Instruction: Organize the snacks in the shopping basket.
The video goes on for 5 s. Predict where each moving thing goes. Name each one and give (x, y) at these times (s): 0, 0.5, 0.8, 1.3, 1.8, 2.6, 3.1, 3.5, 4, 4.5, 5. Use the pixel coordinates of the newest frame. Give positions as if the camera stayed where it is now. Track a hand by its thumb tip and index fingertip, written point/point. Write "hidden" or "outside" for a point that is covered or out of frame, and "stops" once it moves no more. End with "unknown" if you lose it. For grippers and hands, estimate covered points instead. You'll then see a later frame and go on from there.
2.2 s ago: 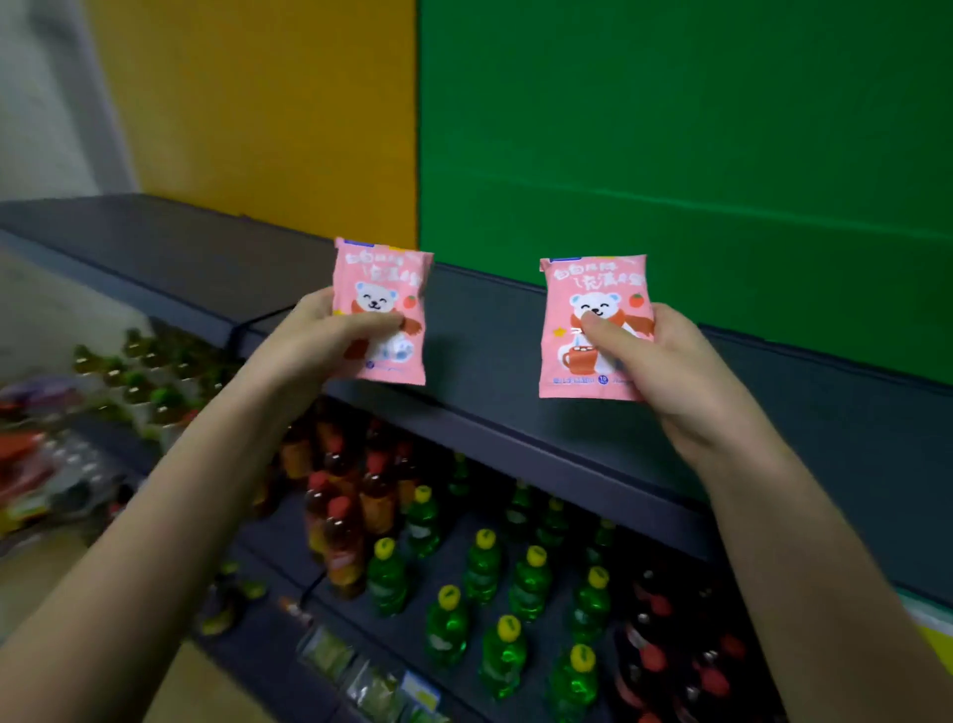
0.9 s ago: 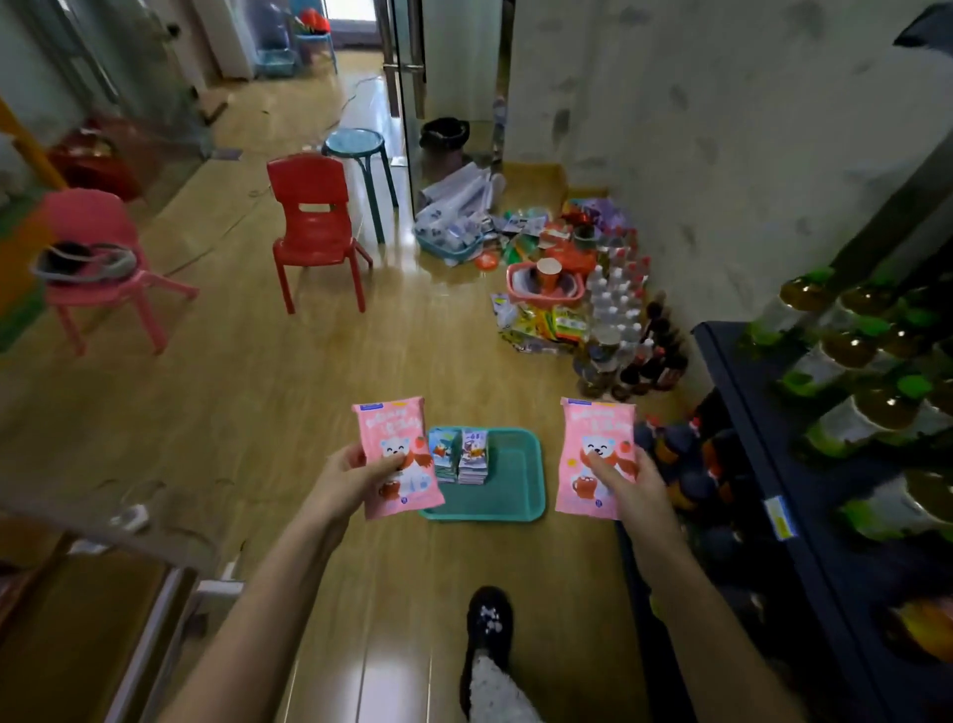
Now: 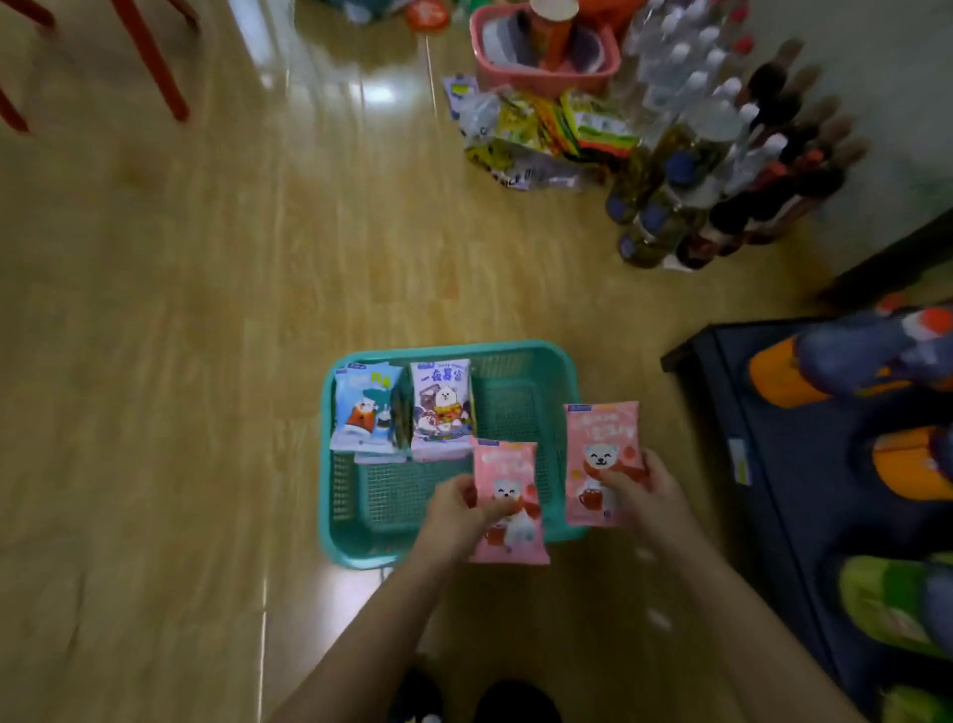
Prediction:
pink bear snack pack: (508, 501) (527, 467) (510, 470) hidden hidden hidden hidden hidden hidden hidden hidden
pink bear snack pack: (603, 464) (575, 440) (542, 461) (525, 481) stops
blue bear snack pack: (366, 407) (366, 407) (366, 407) (366, 407) (370, 403) (364, 448) (385, 505) (395, 498) (392, 489) stops
purple cartoon snack pack: (441, 405) (441, 405) (441, 405) (441, 405) (438, 405) (467, 398) (536, 443) (565, 429) (605, 418) (612, 419) (576, 416)
bunch of assorted snack packs: (442, 455) (442, 455) (442, 455) (442, 455) (442, 455) (442, 455) (442, 455) (442, 455) (498, 425) (493, 423) (478, 422)
left hand: (511, 504)/(506, 494) (526, 463)/(531, 458) (515, 469)/(495, 467) (437, 463)/(413, 484) (391, 403)/(339, 388) (372, 443)/(361, 433) (384, 507)/(381, 496) (390, 493)/(379, 496) (548, 405)/(505, 371) (570, 411)/(527, 361) (522, 398)/(512, 382)
right hand: (592, 471)/(598, 453) (573, 441)/(579, 427) (540, 460)/(550, 439) (529, 433)/(537, 435) (421, 412)/(469, 389) (459, 391)/(482, 391) (541, 437)/(543, 433) (570, 427)/(574, 419) (612, 420)/(613, 409) (617, 421)/(617, 411) (583, 413)/(585, 410)

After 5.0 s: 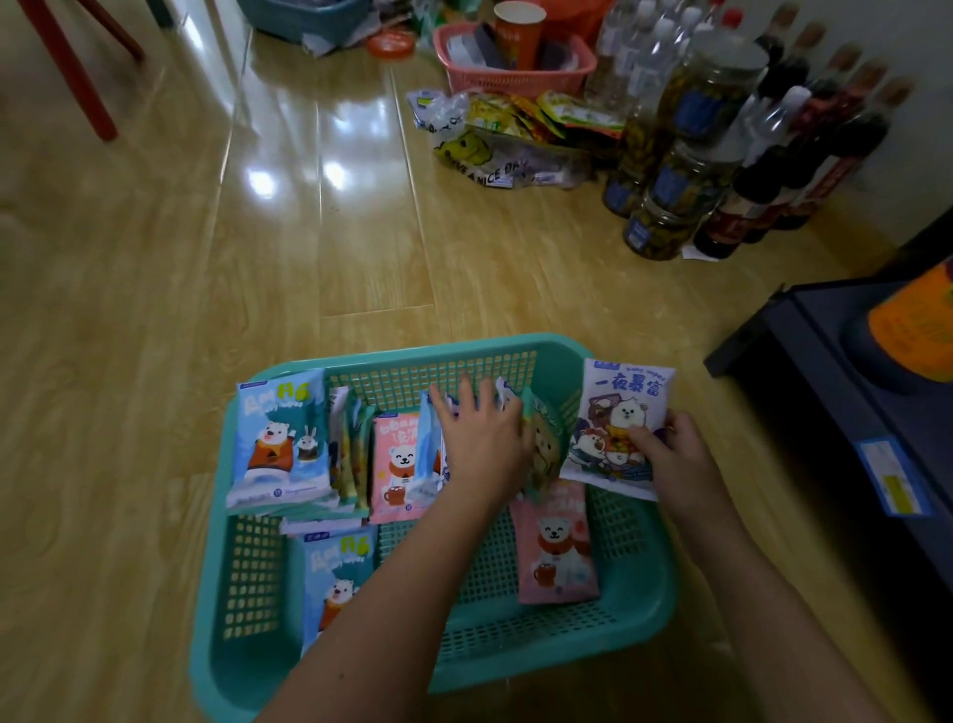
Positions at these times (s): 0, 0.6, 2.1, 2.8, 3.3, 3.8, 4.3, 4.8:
purple cartoon snack pack: (618, 428) (564, 429) (549, 398) (540, 408) (539, 418) stops
bunch of assorted snack packs: (465, 443) (461, 435) (451, 438) (450, 436) (446, 435) (441, 431) (421, 436) (395, 441)
green bear snack pack: (542, 443) (518, 446) (503, 445) (495, 450) (493, 450) (486, 446) (471, 441) (396, 426)
left hand: (530, 413)/(513, 395) (532, 439)/(423, 383) (495, 430)/(412, 399) (493, 440)/(408, 402) (495, 439)/(414, 410) (491, 434)/(419, 415) (478, 425)/(422, 414) (396, 430)/(382, 402)
right hand: (628, 421)/(631, 417) (572, 421)/(588, 413) (557, 390)/(565, 383) (563, 425)/(567, 419) (492, 434)/(502, 469) (476, 419)/(447, 433) (454, 418)/(434, 431) (379, 422)/(407, 411)

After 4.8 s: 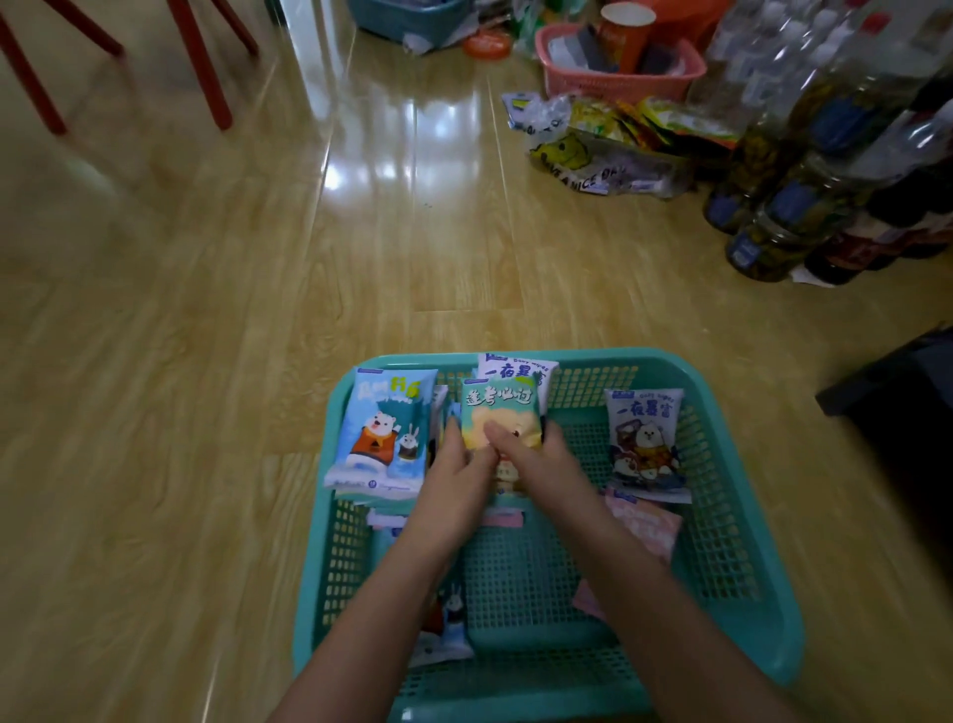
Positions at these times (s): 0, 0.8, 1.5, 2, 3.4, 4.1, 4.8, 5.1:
bunch of assorted snack packs: (499, 447) (493, 512) stops
green bear snack pack: (502, 432) (511, 448) (659, 507) (541, 604) (528, 594) stops
purple cartoon snack pack: (517, 373) (487, 383) (503, 403) (503, 432) (604, 461) (607, 451) stops
blue bear snack pack: (383, 432) (383, 432) (383, 432) (383, 432) (383, 432) (383, 432) (379, 426) (342, 474)
blue bear snack pack: hidden hidden hidden hidden (498, 428) (498, 428) (481, 424) (495, 562)
left hand: (507, 437)/(485, 405) (438, 451)/(449, 445) (537, 419)/(462, 380) (539, 434)/(499, 412) (605, 453)/(583, 448) (571, 448)/(585, 445) (408, 421)/(355, 421) (355, 462)/(355, 443)
right hand: (483, 425)/(503, 416) (502, 420)/(528, 427) (654, 478)/(652, 472) (541, 578)/(542, 568) (643, 453)/(636, 411) (655, 418)/(636, 414) (474, 414)/(508, 392) (502, 550)/(490, 553)

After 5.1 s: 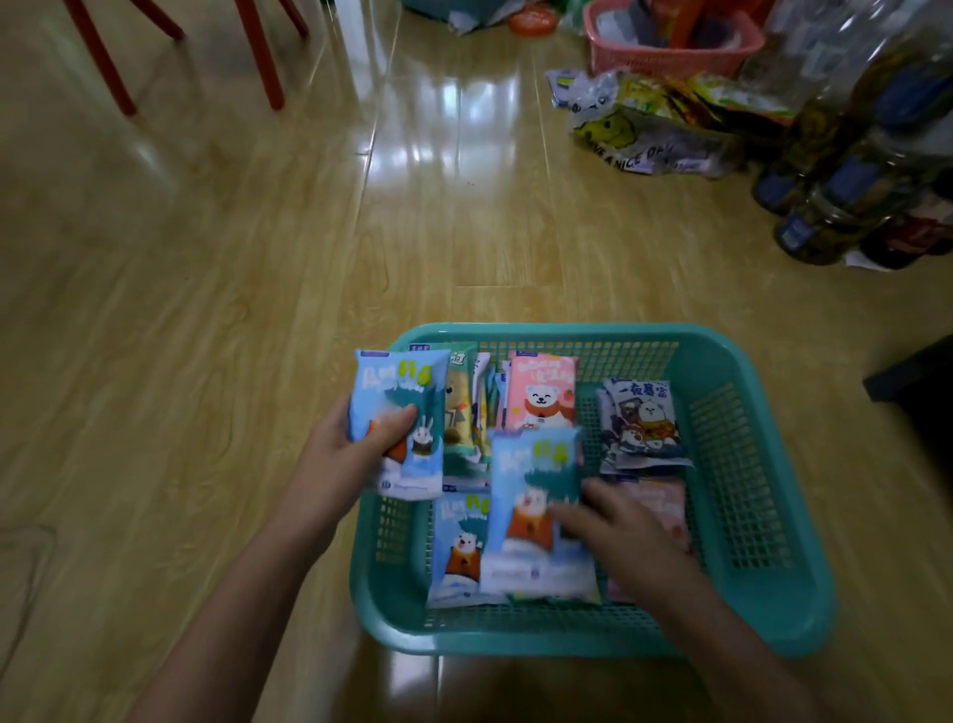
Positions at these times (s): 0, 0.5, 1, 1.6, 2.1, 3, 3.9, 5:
blue bear snack pack: (399, 422) (430, 544) (472, 541) (460, 541) stops
blue bear snack pack: (536, 510) (486, 552) hidden hidden hidden hidden hidden hidden
green bear snack pack: (457, 400) (457, 400) (457, 400) (440, 395) (436, 395) (575, 545) (573, 535) (573, 535)
pink bear snack pack: (542, 394) (542, 394) (542, 394) (536, 410) (665, 498) (671, 544) stops
purple cartoon snack pack: hidden hidden hidden hidden (536, 417) (536, 417) (582, 400) hidden
purple cartoon snack pack: hidden hidden hidden hidden (464, 411) (464, 411) (453, 386) (672, 412)
left hand: (411, 412)/(410, 397) (413, 528)/(431, 513) (457, 514)/(427, 484) (478, 397)/(415, 360) (478, 406)/(420, 378) (556, 522)/(541, 527) (472, 392)/(430, 389) (664, 409)/(625, 415)
right hand: (543, 500)/(531, 503) (473, 548)/(508, 570) (564, 423)/(560, 423) (519, 406)/(575, 390) (669, 490)/(659, 489) (635, 426)/(641, 418) (586, 397)/(600, 413) (718, 391)/(717, 387)

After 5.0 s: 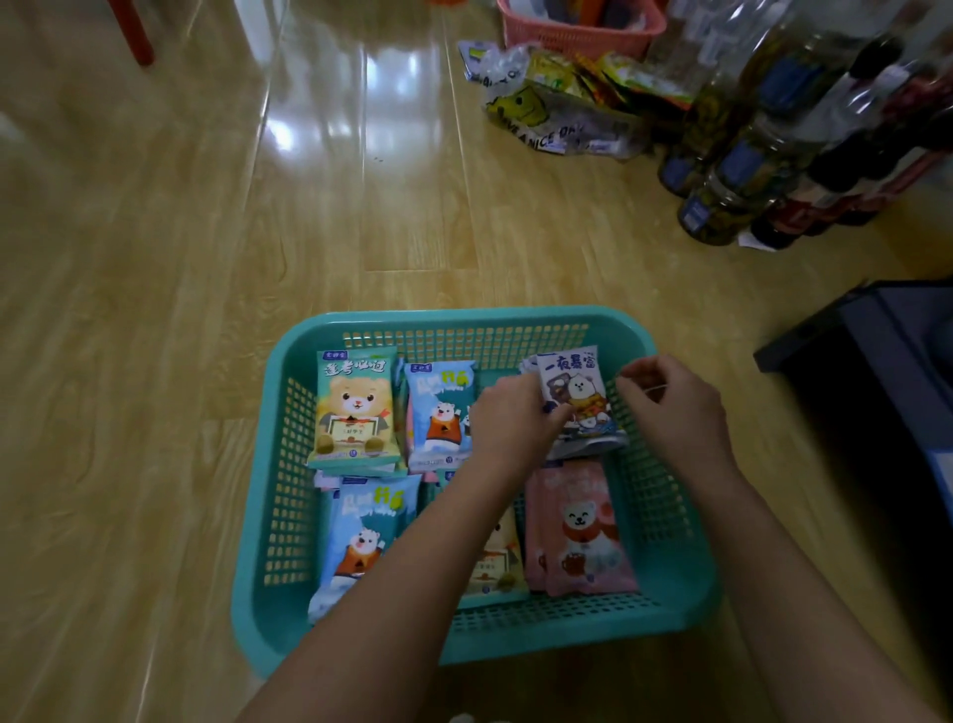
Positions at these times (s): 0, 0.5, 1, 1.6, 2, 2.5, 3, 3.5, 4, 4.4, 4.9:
green bear snack pack: (356, 407) (360, 402) (330, 383) (296, 453) (473, 527) (481, 534) stops
blue bear snack pack: (441, 414) (440, 414) (466, 398) (347, 570) (349, 569) (349, 569) (349, 569) (349, 569) (349, 569) hidden hidden
blue bear snack pack: hidden hidden (342, 421) (342, 421) (342, 421) (342, 421) (363, 398) (328, 435) (331, 499) (356, 561) (349, 558)
pair of pink bear snack packs: hidden hidden (421, 431) (421, 431) (421, 431) (421, 431) (435, 421) (550, 425) (591, 533) stops
green bear snack pack: hidden hidden hidden hidden hidden hidden hidden hidden (355, 420) (355, 420) (369, 405)
left hand: (573, 394)/(536, 403) (401, 424)/(324, 387) (351, 384)/(337, 377) (287, 457)/(306, 441) (474, 528)/(453, 526) (393, 416)/(360, 406) (390, 415)/(343, 389) (347, 424)/(335, 413) (328, 481)/(324, 487) (352, 545)/(306, 562) (399, 422)/(338, 390)
right hand: (622, 373)/(622, 370) (428, 426)/(479, 398) (476, 382)/(483, 400) (370, 542)/(417, 567) (530, 423)/(540, 428) (470, 406)/(474, 408) (424, 434)/(468, 414) (539, 417)/(564, 395) (594, 520)/(635, 493) (504, 446)/(513, 437) (412, 433)/(482, 389)

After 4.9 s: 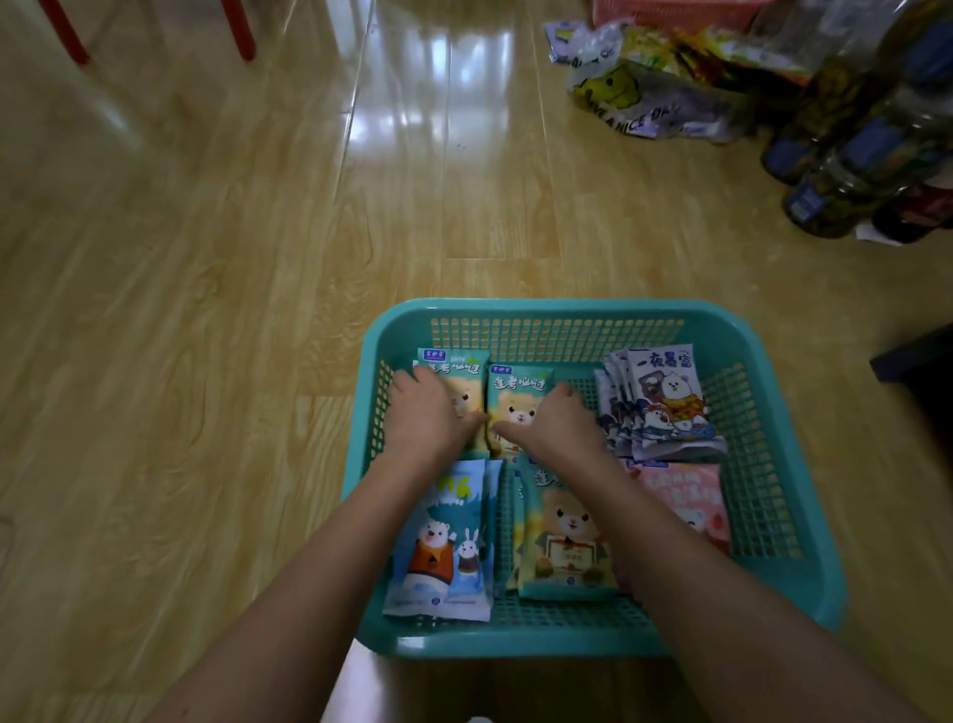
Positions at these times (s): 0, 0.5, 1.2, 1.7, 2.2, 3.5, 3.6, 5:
green bear snack pack: (454, 391) (460, 394) (530, 445) (565, 523) (558, 519) stops
green bear snack pack: (518, 405) (523, 387) (565, 547) hidden hidden hidden hidden hidden
purple cartoon snack pack: hidden hidden (446, 413) (446, 413) (442, 403) (771, 358) (707, 369) (671, 394)
pink bear snack pack: hidden hidden hidden hidden hidden (461, 387) (471, 370) (701, 535)
left hand: (482, 409)/(422, 373) (471, 392)/(430, 377) (525, 445)/(513, 448) (559, 489)/(518, 484) (385, 398)/(394, 394) (477, 386)/(459, 364) (487, 369)/(471, 344) (404, 469)/(402, 470)
right hand: (492, 421)/(563, 381) (520, 391)/(542, 382) (576, 527)/(607, 559) (567, 394)/(565, 402) (411, 430)/(487, 377) (789, 355)/(777, 364) (727, 363)/(727, 364) (759, 506)/(743, 467)

